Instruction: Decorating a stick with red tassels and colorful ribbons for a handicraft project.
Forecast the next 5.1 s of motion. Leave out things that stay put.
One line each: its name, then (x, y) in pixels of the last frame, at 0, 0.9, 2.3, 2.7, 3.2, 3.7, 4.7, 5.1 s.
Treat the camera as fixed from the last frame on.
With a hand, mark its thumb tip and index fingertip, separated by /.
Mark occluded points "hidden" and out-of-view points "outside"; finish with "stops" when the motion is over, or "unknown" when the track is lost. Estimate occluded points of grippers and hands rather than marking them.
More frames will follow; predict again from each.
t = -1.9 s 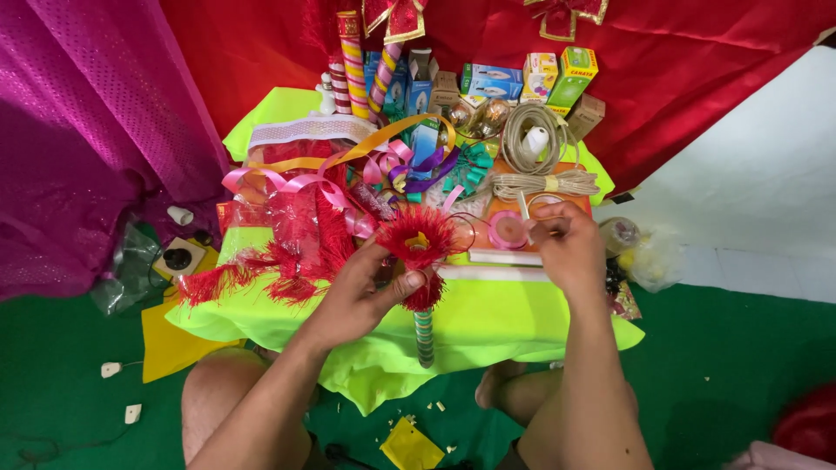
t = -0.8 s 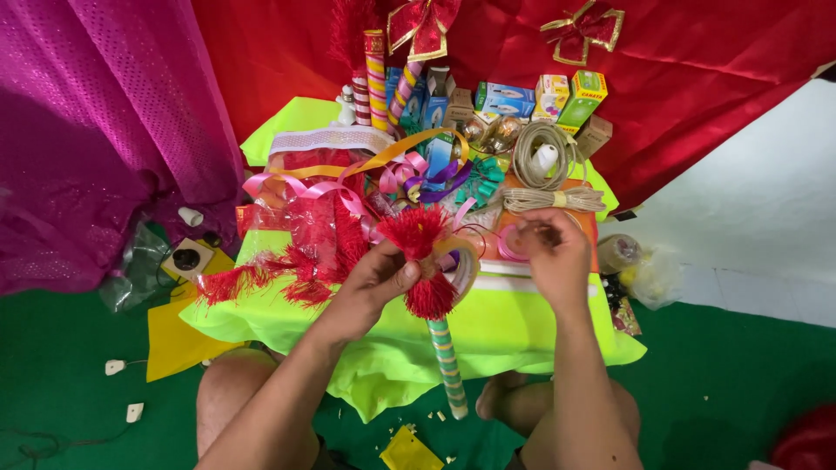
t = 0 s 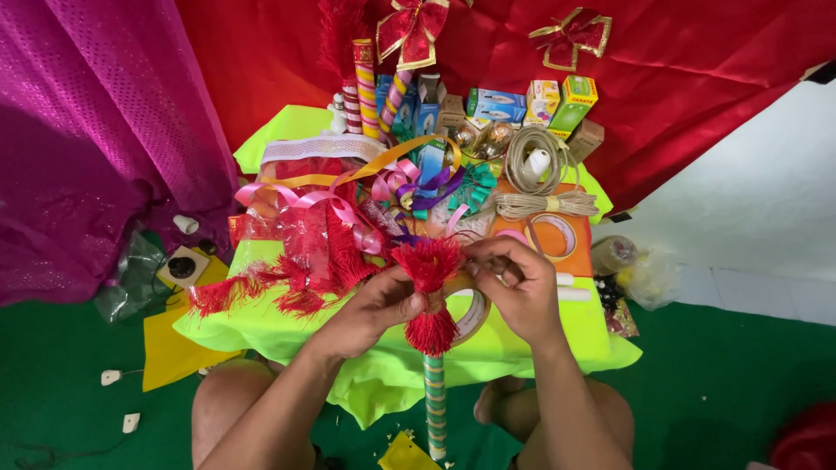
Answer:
green striped stick with red tassel: (432, 345) (437, 348) (407, 291) (408, 300) (427, 315) (437, 308) (437, 297) (438, 297)
wide roll of clear yellowish tape: (464, 311) (469, 309) (494, 277) (501, 272) hidden hidden hidden hidden
left hand: (419, 302)/(441, 281) (417, 305)/(440, 281) (399, 259)/(405, 263) (410, 255)/(410, 266) (427, 257)/(433, 269) (435, 259)/(430, 267) (427, 248)/(428, 250) (419, 245)/(426, 257)
right hand: (466, 269)/(469, 253) (482, 252)/(489, 249) (511, 263)/(532, 222) (510, 259)/(526, 227) (462, 268)/(475, 239) (437, 267)/(463, 229) (444, 254)/(486, 219) (441, 251)/(491, 215)

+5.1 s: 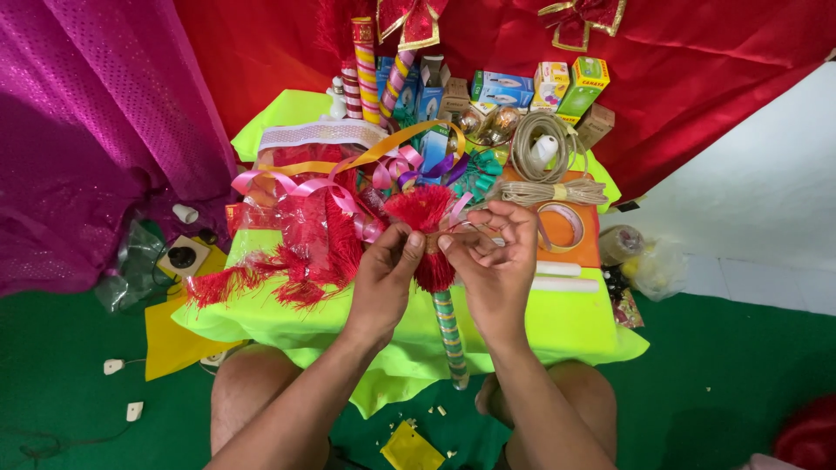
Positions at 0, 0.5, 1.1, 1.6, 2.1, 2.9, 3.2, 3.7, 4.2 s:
green striped stick with red tassel: (439, 287) (435, 287) (429, 298) (425, 295) stops
left hand: (419, 234)/(427, 246) (436, 241)/(429, 232) (427, 236)/(431, 229) (421, 234)/(429, 224) (426, 241)/(432, 229) (426, 246)/(431, 234) stops
right hand: (442, 239)/(494, 202) (441, 236)/(495, 202) (440, 237)/(495, 205) (439, 239)/(464, 220) (435, 253)/(461, 226) stops

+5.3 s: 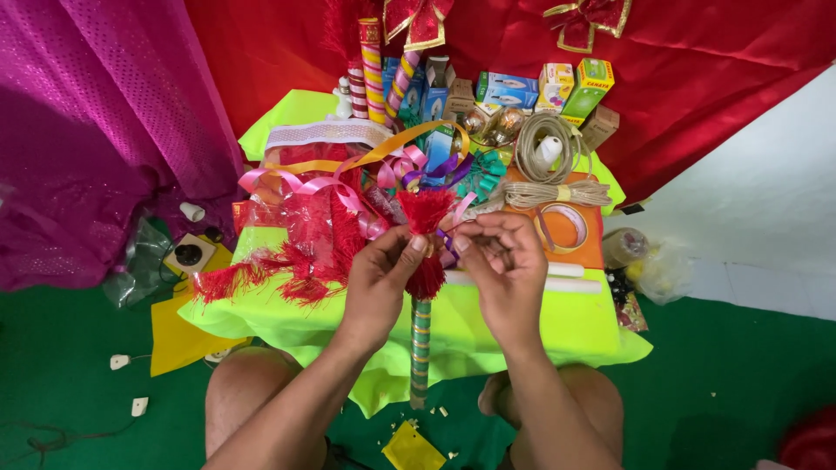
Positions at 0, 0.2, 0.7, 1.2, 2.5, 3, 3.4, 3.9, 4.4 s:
left hand: (423, 242)/(436, 234) (431, 246)/(440, 237) (428, 248)/(437, 240) (433, 249)/(437, 244) (432, 250)/(436, 249) (437, 252)/(434, 252) stops
right hand: (458, 240)/(479, 217) (440, 257)/(460, 233) stops

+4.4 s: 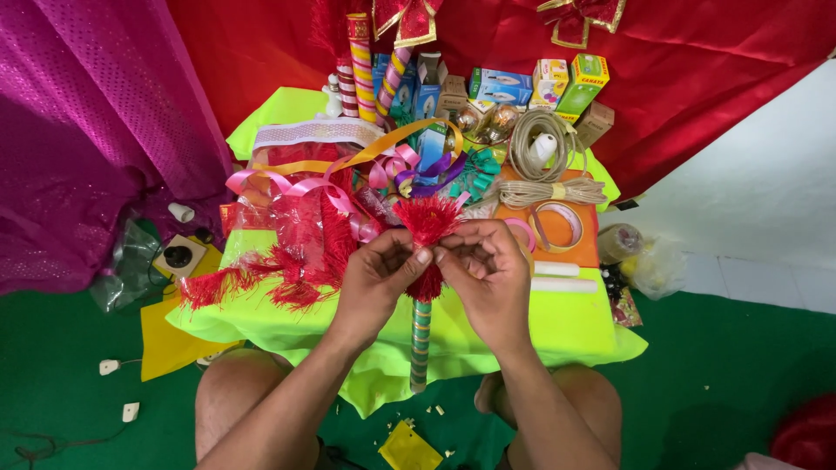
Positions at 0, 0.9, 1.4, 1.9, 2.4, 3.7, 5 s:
green striped stick with red tassel: (422, 295) (424, 298) (422, 299) (426, 298) (432, 311) (427, 299) (431, 309)
left hand: (432, 256)/(426, 254) (424, 253)/(432, 239) (427, 250)/(436, 239) (419, 248)/(433, 234) (421, 255)/(439, 249) (401, 242)/(419, 228) (414, 248)/(428, 264)
right hand: (437, 254)/(455, 233) (435, 253)/(459, 230) (435, 250)/(454, 232) (427, 250)/(452, 231) (433, 256)/(455, 232) (447, 236)/(442, 228) (463, 249)/(419, 260)

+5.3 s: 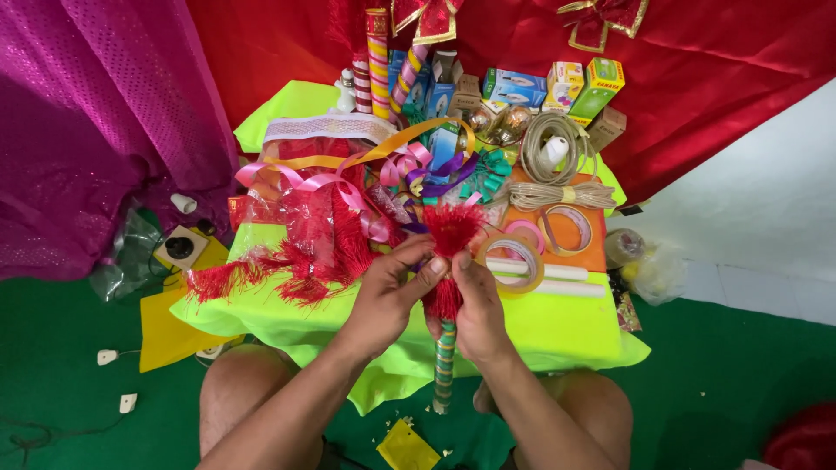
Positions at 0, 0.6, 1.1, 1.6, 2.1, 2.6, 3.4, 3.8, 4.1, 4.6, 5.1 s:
green striped stick with red tassel: (447, 308) (440, 309) (443, 309) (444, 303) (447, 304) (420, 266) (453, 239) (434, 218) (417, 214) (442, 214) (421, 182)
left hand: (440, 255)/(454, 269) (429, 240)/(452, 240) (431, 243)/(454, 233) (435, 252)/(456, 250) (427, 256)/(443, 258) (382, 203)/(397, 201) (456, 251)/(453, 254) (436, 203)/(438, 211) (397, 196)/(420, 208) (446, 198)/(456, 204) (406, 158)/(431, 161)
right hand: (468, 251)/(432, 294) (457, 246)/(421, 285) (453, 241)/(424, 279) (461, 248)/(428, 280) (463, 246)/(427, 283) (440, 242)/(414, 267) (443, 247)/(463, 227) (445, 240)/(463, 210) (479, 221)/(488, 199) (509, 91)/(508, 71) (487, 45)/(494, 46)

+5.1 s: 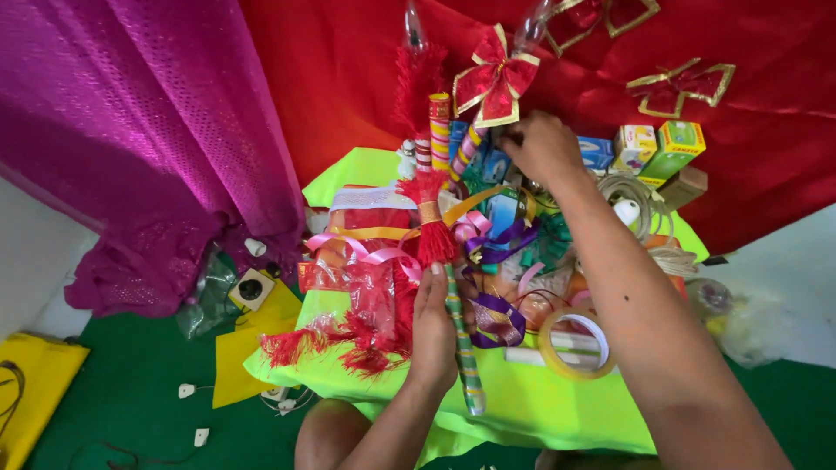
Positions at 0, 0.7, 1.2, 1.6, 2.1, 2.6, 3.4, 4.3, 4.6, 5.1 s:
green striped stick with red tassel: (448, 285) (448, 275) (429, 275) (424, 275) (419, 278) (424, 275) (470, 291) (482, 333) (477, 333) (463, 333)
clear candle-shaped light bulb: hidden hidden hidden hidden hidden (517, 173) (530, 283) (517, 287) (513, 288) hidden
left hand: (433, 264)/(457, 263) (437, 260)/(458, 264) (415, 257)/(435, 263) (408, 260)/(415, 260) (405, 263)/(424, 266) (416, 255)/(424, 260) (474, 272)/(483, 296) (482, 289)/(485, 274) (499, 305)/(488, 279) (470, 280)/(474, 272)
right hand: (503, 143)/(510, 141) (489, 142)/(490, 132) (483, 142)/(490, 135) (477, 143)/(488, 134) (497, 128)/(505, 115) (551, 158)/(543, 154) (546, 237)/(511, 238) (485, 284)/(492, 284) (479, 285)/(487, 279) (496, 271)/(486, 286)

